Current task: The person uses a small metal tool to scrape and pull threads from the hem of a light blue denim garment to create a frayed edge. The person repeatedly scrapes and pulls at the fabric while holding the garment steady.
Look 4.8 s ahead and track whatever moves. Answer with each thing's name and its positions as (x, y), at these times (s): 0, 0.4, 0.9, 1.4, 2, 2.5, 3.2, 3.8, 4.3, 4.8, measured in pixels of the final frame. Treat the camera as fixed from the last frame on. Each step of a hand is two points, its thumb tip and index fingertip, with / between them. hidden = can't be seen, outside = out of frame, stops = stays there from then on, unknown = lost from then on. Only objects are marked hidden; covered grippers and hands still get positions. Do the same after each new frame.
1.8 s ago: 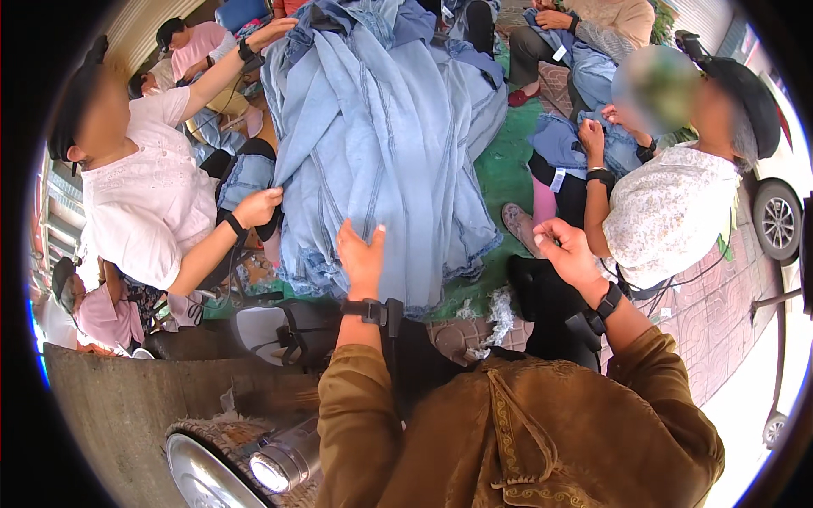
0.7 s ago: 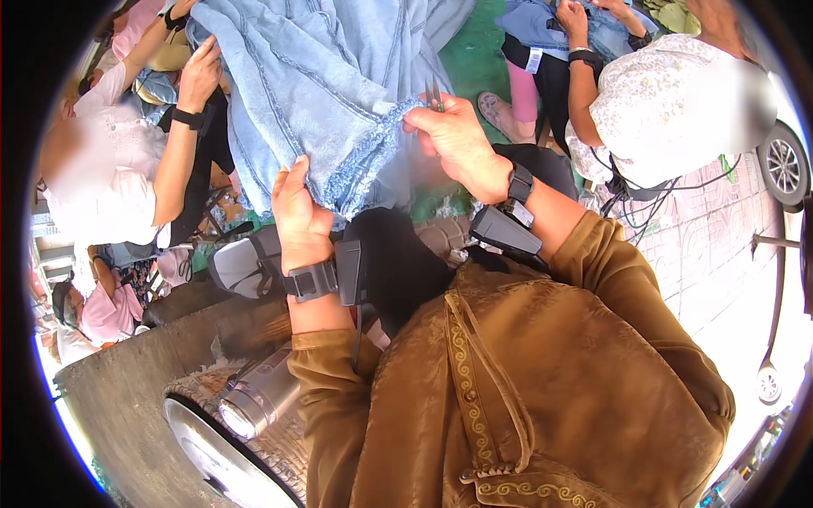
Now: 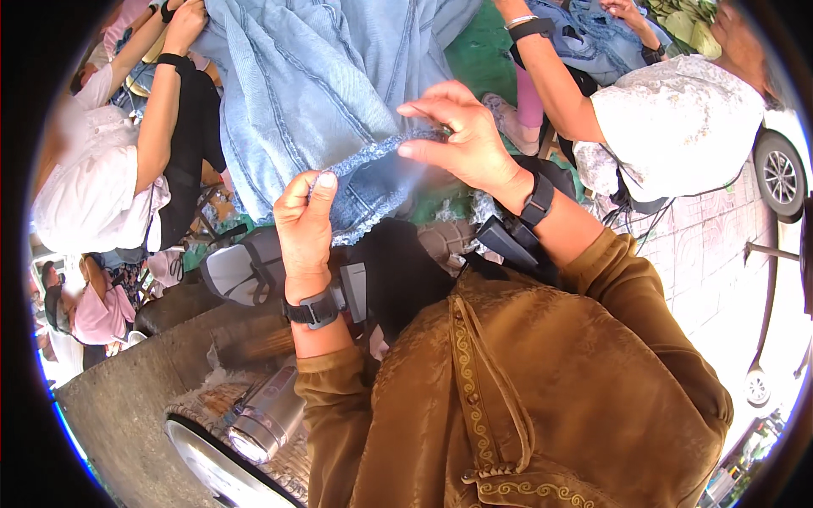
light blue jeans with frayed hem: (324, 108) (325, 81) (326, 69) (307, 85) (306, 79) (318, 82) (319, 83) (317, 83) (313, 80) (307, 82)
small metal thread snips: (429, 118) (396, 138) (400, 140) (377, 163) (414, 147) (447, 111) (429, 128) (399, 148) (397, 146) (394, 137)
left hand: (330, 176)/(335, 181) (328, 172)/(302, 159) (375, 170)/(367, 161) (373, 172)/(368, 164) (362, 177)/(366, 157) (366, 174)/(363, 164) (378, 173)/(375, 159) stops
right hand: (402, 146)/(414, 126) (379, 164)/(379, 148) (383, 159)/(379, 149) (386, 151)/(392, 143) (408, 164)/(410, 146) (424, 122)/(426, 117) (415, 142)/(410, 127) (410, 142)/(416, 130) (400, 156)/(400, 140) (399, 147)/(405, 131)

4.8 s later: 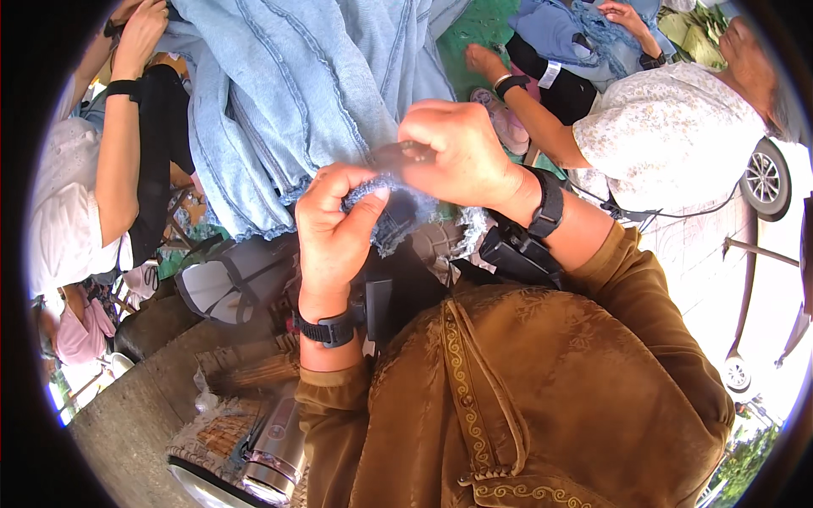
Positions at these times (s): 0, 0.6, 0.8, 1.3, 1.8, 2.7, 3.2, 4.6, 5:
light blue jeans with frayed hem: (320, 108) (323, 99) (323, 99) (328, 86) (321, 68) (330, 78) (322, 89) (309, 101) (310, 112)
small metal thread snips: (404, 155) (410, 159) (396, 181) (423, 159) (421, 147) (418, 131) (420, 118) (395, 123) (387, 141)
left hand: (380, 192)/(374, 181) (386, 185)/(381, 177) (387, 185)/(383, 174) (384, 173)/(379, 162) (391, 169)/(383, 151) (393, 179)/(386, 169) (380, 188)/(376, 169) (300, 209)/(297, 178) (372, 200)/(389, 187)
right hand: (409, 167)/(417, 149) (409, 171)/(408, 158) (410, 175)/(412, 161) (413, 179)/(412, 161) (405, 173)/(402, 164) (405, 155)/(412, 162) (395, 145)/(404, 157) (397, 136)/(395, 120) (384, 160)/(381, 137)

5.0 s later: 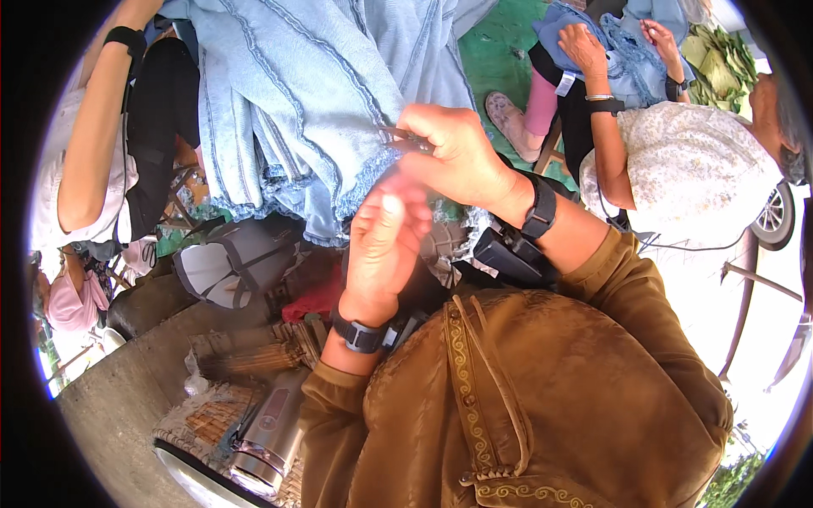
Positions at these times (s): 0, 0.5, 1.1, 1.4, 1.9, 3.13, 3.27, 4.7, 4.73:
light blue jeans with frayed hem: (333, 102) (325, 103) (322, 102) (323, 102) (329, 96) (336, 67) (340, 60) outside outside
small metal thread snips: (409, 140) (425, 160) (443, 143) (478, 123) (452, 123) (409, 139) (405, 132) (493, 78) (500, 78)
left hand: (387, 197)/(406, 186) (372, 178)/(378, 170) (387, 178)/(387, 166) (376, 175)/(379, 173) (348, 166)/(355, 169) (376, 158)/(363, 141) (383, 158)/(380, 133) (461, 97)/(471, 67) (474, 101)/(484, 69)
right hand: (403, 159)/(403, 135) (418, 173)/(414, 155) (420, 165)/(424, 155) (451, 142)/(452, 140) (421, 145)/(418, 119) (385, 161)/(396, 133) (372, 153)/(389, 122) (475, 97)/(460, 94) (482, 99)/(467, 97)

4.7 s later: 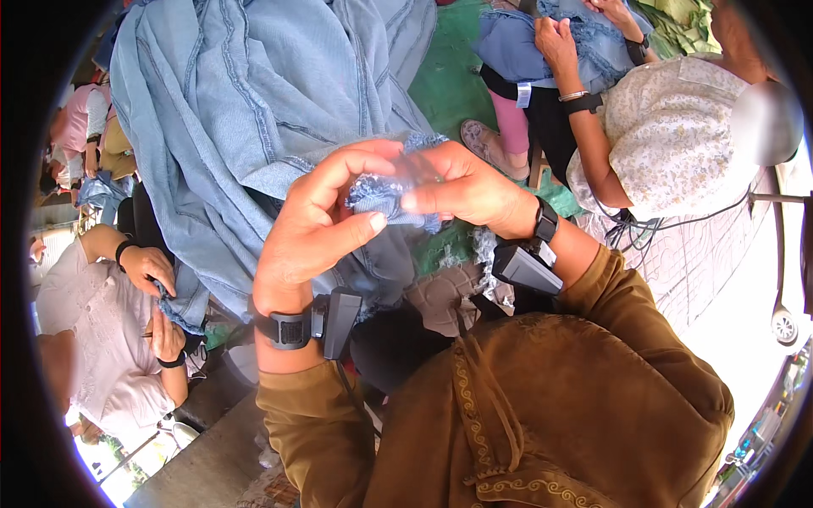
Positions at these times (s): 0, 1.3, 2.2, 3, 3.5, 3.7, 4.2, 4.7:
light blue jeans with frayed hem: (299, 127) (333, 110) (294, 187) (310, 165) (313, 172) (313, 172) (310, 173) (308, 179)
small metal thread snips: (417, 169) (445, 178) (434, 194) (395, 213) (441, 157) (413, 200) (399, 215) (435, 173)
left hand: (391, 218)/(391, 177) (416, 204)/(417, 196) (409, 211)/(407, 200) (393, 222)/(392, 208) (393, 220)/(392, 216) (396, 223)/(393, 213) (392, 220)/(395, 210) (391, 226)/(394, 222)
right hand: (403, 205)/(395, 201) (434, 193)/(431, 178) (423, 200)/(419, 188) (408, 212)/(392, 200) (434, 168)/(435, 164) (408, 211)/(400, 197) (400, 210)/(396, 201) (418, 191)/(424, 167)

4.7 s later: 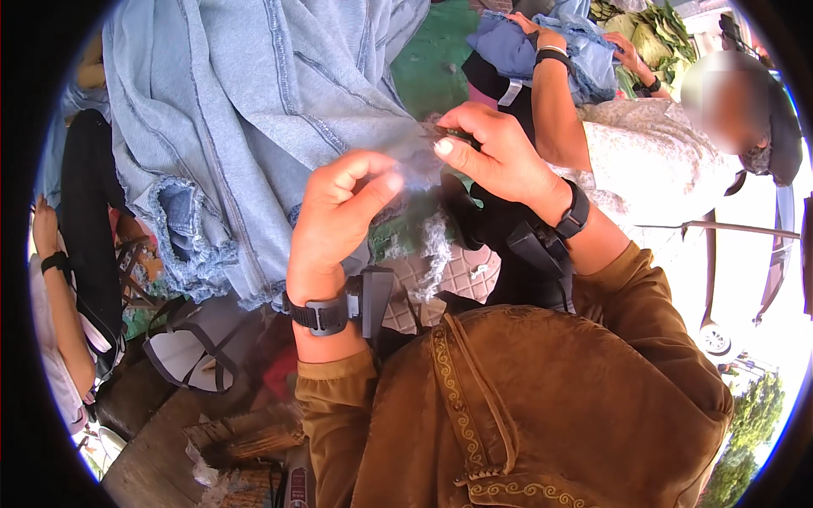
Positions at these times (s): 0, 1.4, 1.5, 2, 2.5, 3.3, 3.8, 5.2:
small metal thread snips: (455, 135) (464, 116) (467, 193) (417, 192) (444, 149) (452, 151) (402, 180) (431, 147)
left hand: (398, 181)/(400, 177) (388, 192)/(387, 177) (388, 197)/(389, 174) (371, 190)/(381, 162) (379, 183)/(378, 174) (378, 188)/(379, 179) (393, 195)/(390, 185) (381, 173)/(384, 178)
right hand: (435, 149)/(441, 128) (487, 103)/(444, 128) (467, 242)/(437, 202) (405, 201)/(399, 177) (413, 166)/(419, 163) (436, 156)/(437, 148) (406, 179)/(416, 166) (414, 160)/(409, 155)

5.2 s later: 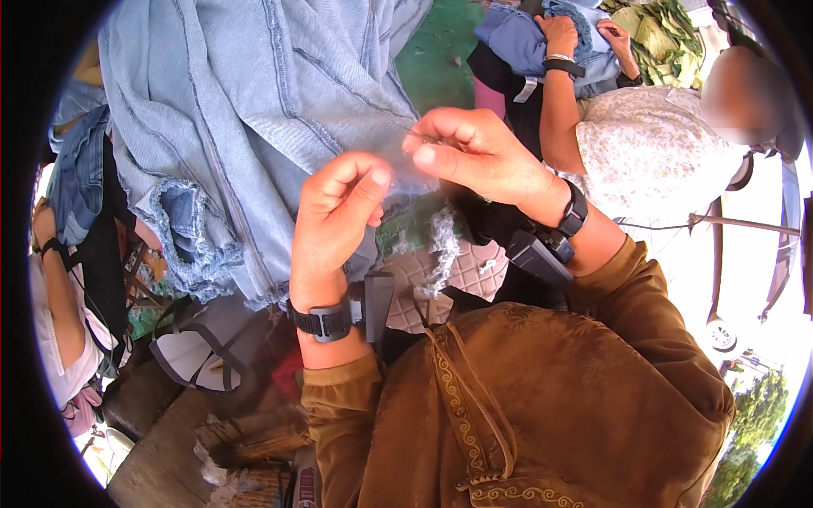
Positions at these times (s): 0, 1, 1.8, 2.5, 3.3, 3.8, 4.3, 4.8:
light blue jeans with frayed hem: (309, 108) (308, 113) (318, 65) (307, 89) (286, 121) (290, 119) stops
small metal thread snips: (434, 142) (423, 152) (453, 67) (409, 148) (375, 147) (367, 176) (435, 84) (365, 170)
left hand: (384, 170)/(387, 175) (369, 162)/(376, 178) (319, 165)/(333, 163) (369, 187)/(305, 145) (328, 196)/(324, 186) (355, 198)/(350, 187) (342, 191)/(339, 176) (360, 191)/(357, 171)
right hand: (418, 157)/(412, 151) (415, 180)/(423, 181) (428, 89)/(422, 94) (394, 182)/(371, 140) (356, 186)/(347, 163) (367, 190)/(367, 176) (423, 94)/(428, 96) (381, 174)/(371, 158)

